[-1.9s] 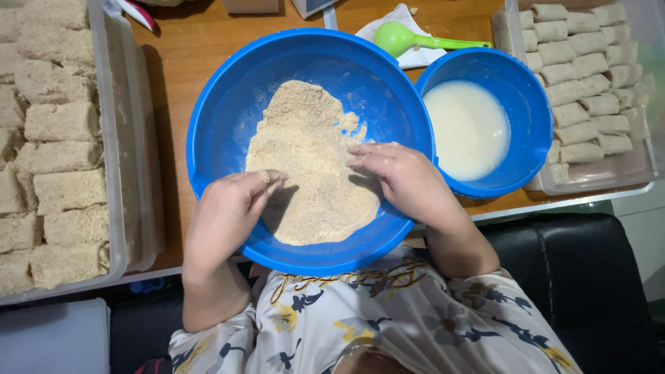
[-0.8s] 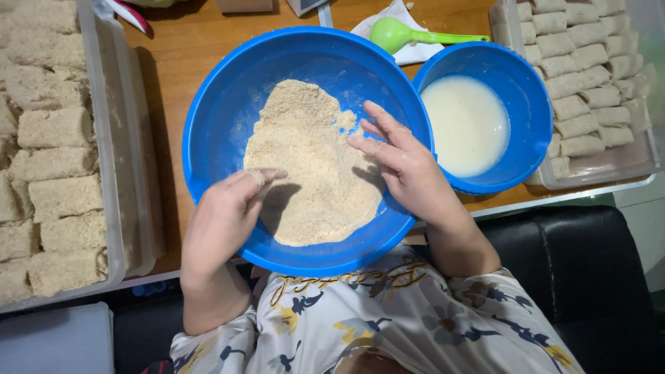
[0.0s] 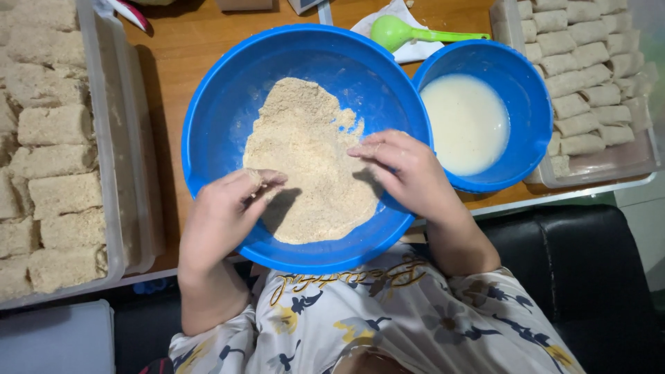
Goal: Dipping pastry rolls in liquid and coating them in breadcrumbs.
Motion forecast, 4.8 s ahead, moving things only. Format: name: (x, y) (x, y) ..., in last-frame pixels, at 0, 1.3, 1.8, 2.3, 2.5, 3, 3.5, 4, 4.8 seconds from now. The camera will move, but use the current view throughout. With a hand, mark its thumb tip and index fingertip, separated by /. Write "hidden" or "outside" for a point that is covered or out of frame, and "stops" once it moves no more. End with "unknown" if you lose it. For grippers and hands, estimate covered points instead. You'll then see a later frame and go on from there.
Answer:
pale pastry roll: (582, 144) (582, 144) (582, 154) (630, 142) (624, 125) (482, 110) (460, 121) (463, 119) (535, 76)
left hand: (271, 195)/(279, 174) (560, 194)/(582, 185) (562, 149)/(566, 139) (590, 150)/(615, 122) (608, 129)/(605, 120) (467, 108)/(462, 96) (444, 129)/(432, 123) (437, 129)/(431, 120) (508, 91)/(503, 74)
right hand: (369, 164)/(351, 151) (576, 159)/(583, 140) (569, 169)/(574, 148) unknown

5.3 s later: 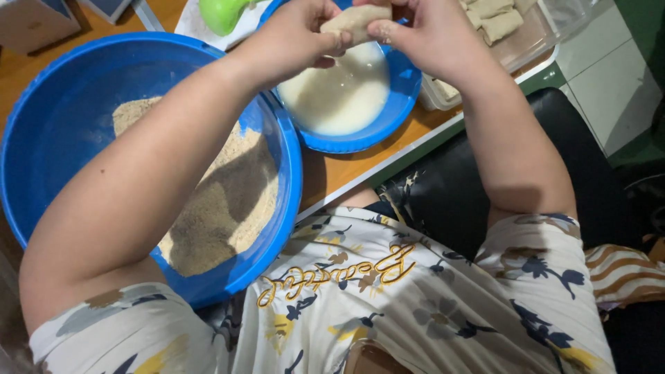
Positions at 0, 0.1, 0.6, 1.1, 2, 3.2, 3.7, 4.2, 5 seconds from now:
pale pastry roll: (355, 23) (355, 26) (350, 28) (326, 22) (195, 157) (182, 167) stops
left hand: (351, 38)/(346, 32) (353, 35)/(354, 33) (341, 2)/(357, 23) (315, 24)/(321, 23) (186, 162)/(183, 158) (124, 92)/(160, 109) (152, 173)/(141, 138) (198, 184)/(163, 167) (209, 216)/(196, 218)
right hand: (371, 31)/(361, 13) (368, 32)/(356, 11) (370, 34)/(355, 14) (350, 20)/(341, 5) (211, 150)/(195, 140) (168, 118)/(171, 119) (202, 129)/(130, 137) (237, 164)/(222, 121) (266, 172)/(259, 162)

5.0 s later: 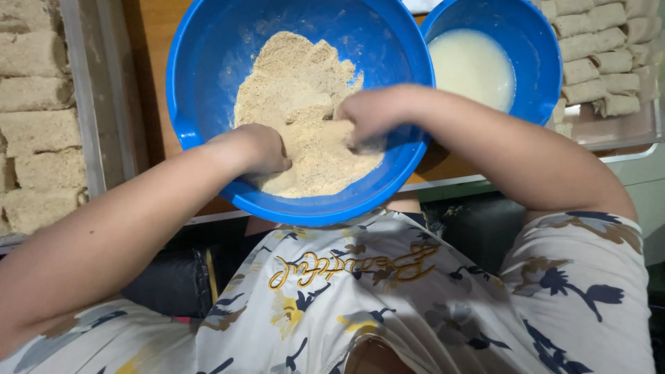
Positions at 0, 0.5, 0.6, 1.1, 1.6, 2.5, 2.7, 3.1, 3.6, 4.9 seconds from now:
pale pastry roll: (310, 113) hidden hidden hidden (311, 105) (307, 101) (307, 96) (308, 101) (313, 99) (299, 102)
left hand: (289, 166)/(272, 163) (298, 93)/(293, 95) (293, 88)/(292, 86) (296, 92)/(295, 72) (286, 64)/(266, 87) (289, 61)/(297, 94) (285, 62)/(272, 74) (305, 93)/(295, 92) (309, 106)/(287, 52) (278, 112)/(270, 82)
right hand: (363, 149)/(354, 138) (334, 79)/(320, 78) (335, 78)/(312, 72) (341, 74)/(318, 62) (319, 67)/(325, 70) (312, 90)/(309, 82) (324, 87)/(318, 74) (314, 102)/(305, 91) (322, 118)/(302, 77) (314, 100)/(299, 85)

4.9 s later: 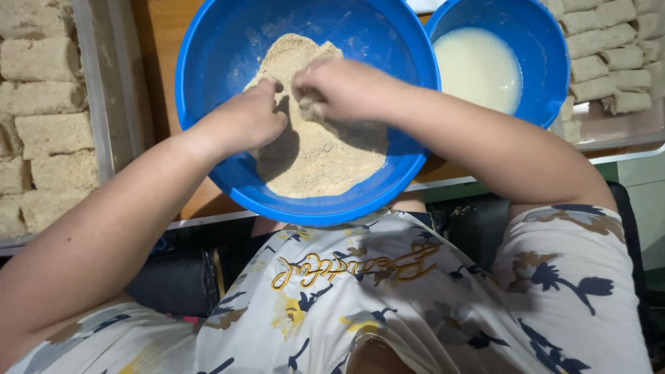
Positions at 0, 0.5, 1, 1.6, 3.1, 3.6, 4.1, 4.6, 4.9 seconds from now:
pale pastry roll: (301, 107) (306, 111) hidden hidden (342, 119) (342, 126) (326, 104) (332, 106) (331, 143)
left hand: (280, 117)/(273, 88) (290, 100)/(269, 83) (308, 80)/(302, 78) (329, 124)/(321, 78) (348, 125)/(349, 91) (339, 149)/(334, 118) (327, 124)/(325, 99) (331, 123)/(327, 102) (318, 158)/(328, 134)
right hand: (316, 105)/(301, 90) (322, 112)/(320, 87) (318, 88)/(302, 74) (365, 109)/(341, 87) (376, 120)/(364, 109) (372, 118)/(364, 102) (360, 123)/(367, 106) (357, 124)/(365, 107) (370, 120)/(364, 103)

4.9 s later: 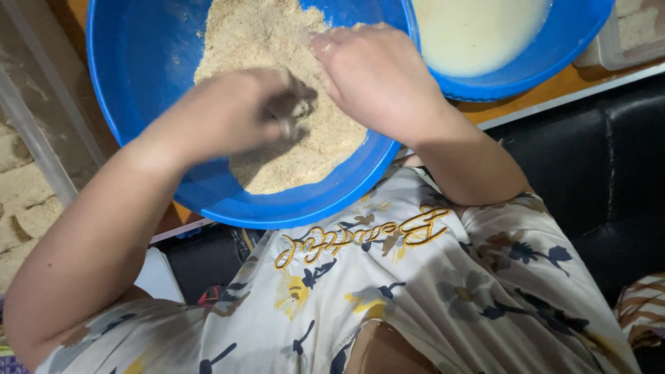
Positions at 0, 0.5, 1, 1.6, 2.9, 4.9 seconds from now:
pale pastry roll: (295, 106) (293, 97) (284, 69) (279, 66) (227, 29) hidden
left hand: (283, 126)/(289, 95) (300, 102)/(276, 80) (290, 91)/(272, 35) (288, 81)/(289, 56) (223, 56)/(202, 9) unknown
right hand: (329, 68)/(317, 47) (325, 69)/(320, 50) (319, 75)/(327, 54) (312, 41)/(303, 4) (259, 48)/(235, 8) outside

